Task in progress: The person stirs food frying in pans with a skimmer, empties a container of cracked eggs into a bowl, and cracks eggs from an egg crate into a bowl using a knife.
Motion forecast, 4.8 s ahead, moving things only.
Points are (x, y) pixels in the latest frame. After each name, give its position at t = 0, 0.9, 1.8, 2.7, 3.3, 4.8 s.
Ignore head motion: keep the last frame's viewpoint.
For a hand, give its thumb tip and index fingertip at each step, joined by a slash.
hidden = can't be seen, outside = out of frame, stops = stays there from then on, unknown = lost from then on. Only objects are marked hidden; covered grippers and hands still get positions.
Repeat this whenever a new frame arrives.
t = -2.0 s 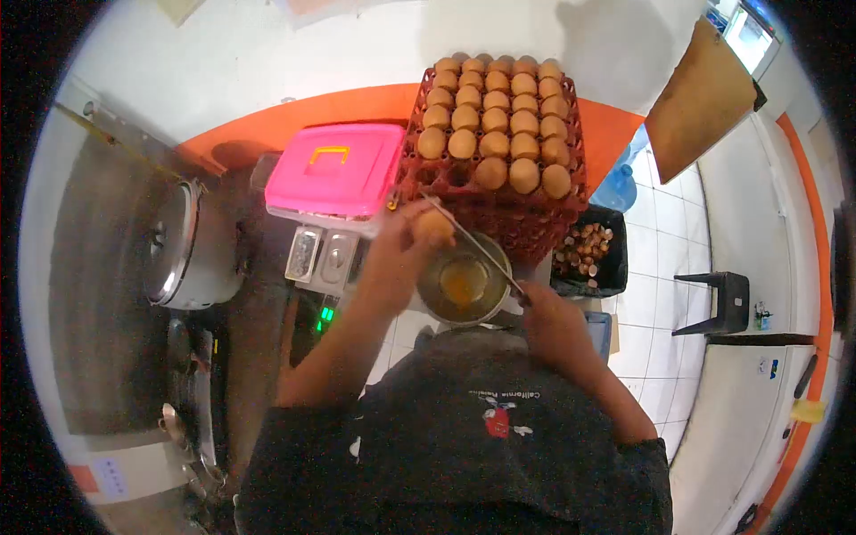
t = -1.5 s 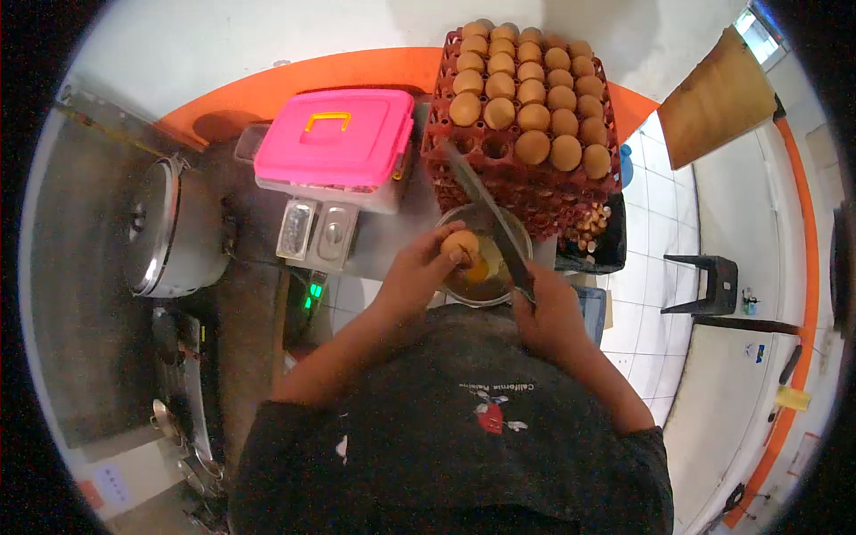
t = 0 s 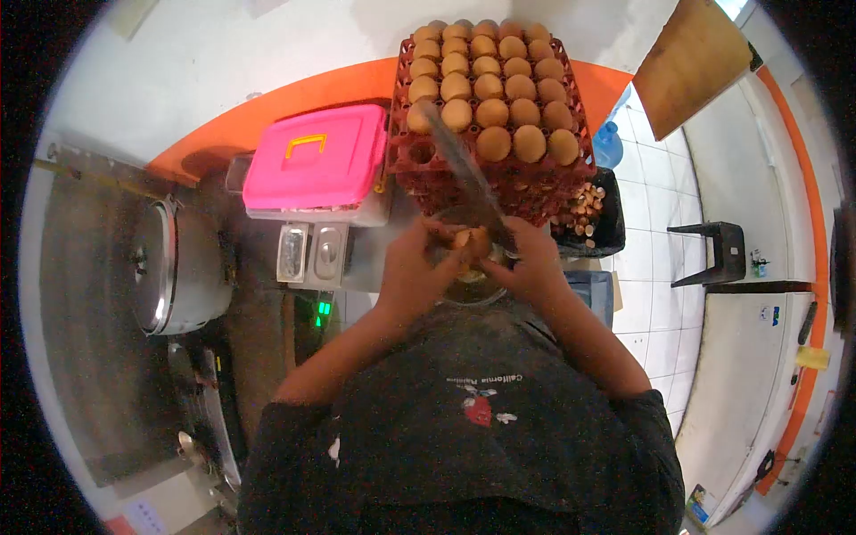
large kitchen knife: (471, 181) (514, 232) (435, 196) (664, 160) (550, 205) (435, 190)
brown egg: (494, 143) (467, 201) (454, 256) (613, 189) hidden hidden
brown egg: (528, 143) (528, 143) (528, 143) (528, 143) (500, 158) (459, 247)
left hand: (466, 256)/(456, 228) (477, 208)/(466, 171) (453, 268)/(447, 248) (566, 221)/(577, 173) (510, 174)/(499, 132) (447, 265)/(446, 238)
right hand: (483, 265)/(493, 222) (561, 282)/(555, 255) (461, 277)/(467, 236) (610, 213)/(630, 193) (579, 270)/(577, 238) (459, 265)/(460, 225)

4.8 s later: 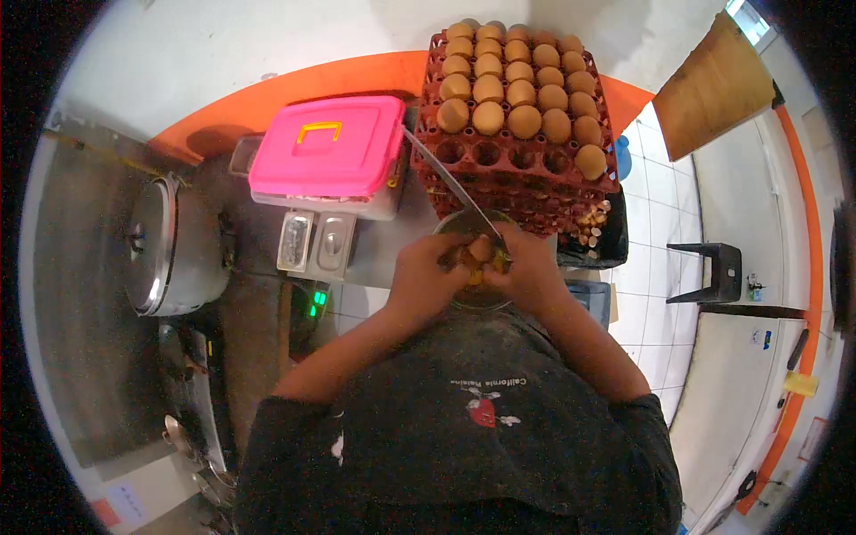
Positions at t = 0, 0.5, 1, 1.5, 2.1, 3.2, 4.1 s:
large kitchen knife: (460, 193) (547, 184) (702, 195) (569, 256) (483, 191) (547, 184) (663, 197)
brown egg: (476, 251) (505, 247) hidden hidden hidden hidden hidden
brown egg: (590, 162) (590, 162) (596, 167) (514, 211) (491, 265) (505, 253) hidden
left hand: (465, 269)/(465, 242) (502, 253)/(493, 229) (600, 181)/(615, 151) (537, 221)/(522, 190) (494, 277)/(485, 250) (489, 256)/(480, 236) (593, 143)/(607, 129)
right hand: (478, 271)/(482, 230) (521, 263)/(538, 230) (667, 231)/(674, 222) (599, 290)/(591, 257) (518, 281)/(518, 235) (521, 262)/(540, 230) (642, 247)/(649, 234)

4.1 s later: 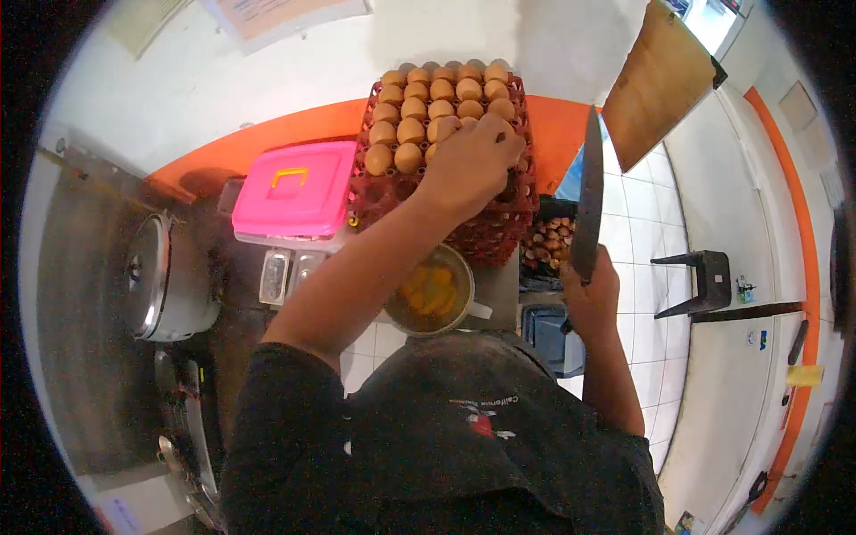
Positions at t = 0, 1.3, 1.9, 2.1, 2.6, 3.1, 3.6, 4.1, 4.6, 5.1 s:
large kitchen knife: (588, 207) (382, 226) (391, 227) (409, 221) (625, 189) (558, 226) (416, 267) (394, 220) stops
brown egg: (510, 147) (401, 293) (414, 283) (421, 276) (579, 206) hidden hidden hidden hidden hidden
brown egg: (471, 155) (471, 155) (471, 155) (471, 155) (468, 159) (464, 164) (402, 256) (407, 289) (412, 287) (416, 282)
left hand: (500, 165)/(513, 150) (394, 304)/(390, 286) (400, 295)/(399, 275) (397, 282)/(395, 264) (481, 193)/(486, 163) (464, 180)/(465, 152) (398, 262)/(399, 242) (402, 296)/(402, 275) stops
right hand: (570, 262)/(577, 247) (402, 308)/(408, 269) (406, 296)/(413, 259) (422, 295)/(429, 255) (580, 222)/(597, 216) (544, 285)/(550, 267) (469, 318)/(462, 294) (416, 303)/(424, 259) (413, 299)/(419, 259) (423, 296)/(422, 260)

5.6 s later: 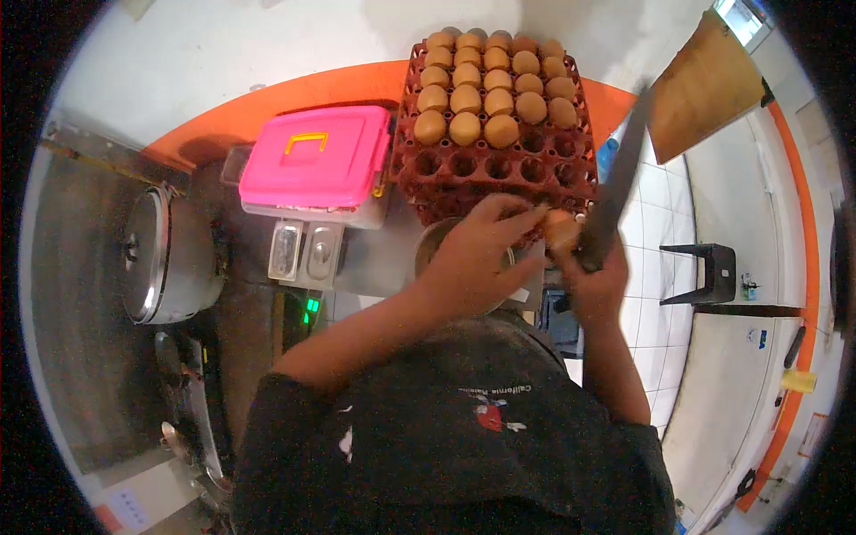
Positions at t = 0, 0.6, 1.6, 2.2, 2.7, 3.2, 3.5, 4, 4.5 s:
large kitchen knife: (615, 187) (658, 215) (443, 198) (441, 212) (679, 161) (569, 208) (466, 254) (455, 193) (447, 194)
brown egg: (500, 131) (497, 141) (450, 269) (465, 257) (631, 179) hidden hidden hidden hidden
brown egg: (464, 128) (464, 128) (464, 128) (464, 128) (463, 136) (461, 145) (453, 232) (457, 268) (460, 265)
left hand: (534, 254)/(532, 211) (509, 161)/(510, 117) (453, 273)/(446, 257) (449, 277)/(440, 244) (508, 159)/(515, 118) (474, 167)/(464, 129) (456, 242)/(446, 212) (462, 275)/(455, 254) (454, 282)/(452, 255)
right hand: (558, 243)/(586, 219) (625, 264)/(633, 252) (462, 287)/(472, 243) (477, 282)/(480, 240) (632, 195)/(649, 196) (568, 269)/(573, 249) (521, 300)/(512, 280) (474, 285)/(482, 243) (475, 282)/(476, 238)

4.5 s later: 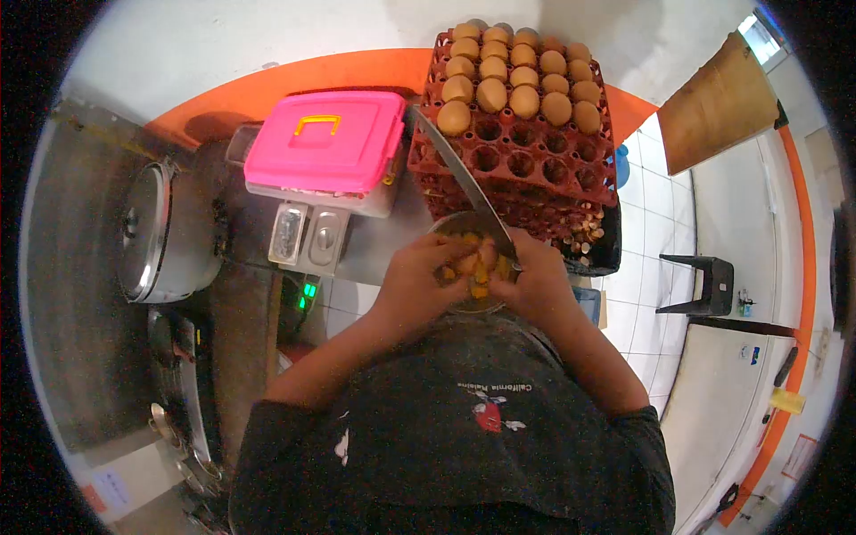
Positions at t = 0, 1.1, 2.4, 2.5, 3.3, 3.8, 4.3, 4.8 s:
large kitchen knife: (468, 187) (635, 213) (489, 227) (509, 216) (464, 191) (466, 193) (587, 188) (680, 217)
brown egg: (453, 118) (456, 112) (458, 230) (461, 238) (471, 261) (473, 260) (546, 241) hidden
left hand: (468, 278)/(468, 250) (452, 132)/(443, 95) (465, 242)/(459, 212) (466, 248)/(464, 221) (478, 265)/(472, 247) (473, 273)/(467, 242) (539, 266)/(532, 224) (470, 94)/(478, 70)
right hand: (490, 278)/(494, 234) (607, 267)/(619, 253) (521, 300)/(519, 279) (520, 290)/(523, 265) (490, 280)/(491, 238) (492, 276)/(493, 234) (548, 259)/(572, 228) (642, 263)/(650, 253)

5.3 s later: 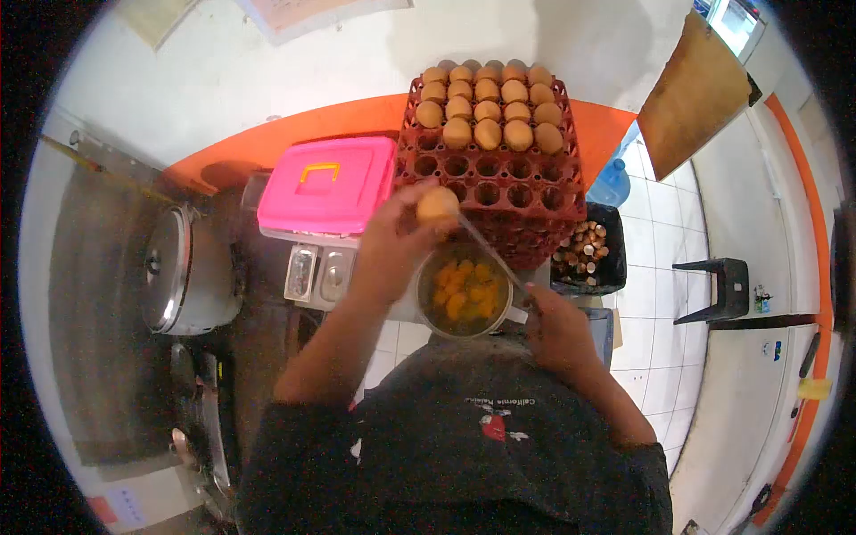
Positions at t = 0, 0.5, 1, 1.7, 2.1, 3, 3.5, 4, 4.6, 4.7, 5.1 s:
large kitchen knife: (492, 254) (463, 244) (456, 215) (440, 229) (437, 229) (434, 225) (436, 233) (653, 207) (587, 223) (511, 230) (445, 261)
brown egg: (437, 206) (437, 270) (453, 289) (455, 293) (454, 289) (453, 283) (456, 275) (598, 220) hidden hidden hidden
brown egg: (456, 132) (456, 132) (456, 132) (456, 132) (456, 132) (456, 132) (456, 132) (456, 132) (451, 131) (443, 171) (432, 258)
left hand: (444, 217)/(431, 183) (441, 276)/(439, 253) (450, 297)/(451, 271) (454, 304)/(448, 283) (451, 298)/(451, 280) (452, 296)/(452, 275) (445, 281)/(437, 271) (504, 205)/(511, 174) (454, 149)/(447, 112) (454, 189)/(440, 151) (431, 263)/(430, 244)
right hand: (538, 315)/(530, 291) (498, 316)/(489, 287) (457, 304)/(471, 263) (460, 306)/(472, 272) (456, 302)/(467, 264) (464, 297)/(467, 263) (474, 290)/(476, 255) (618, 235)/(619, 232) (589, 295)/(591, 271) (548, 308)/(543, 280) (495, 320)/(492, 290)

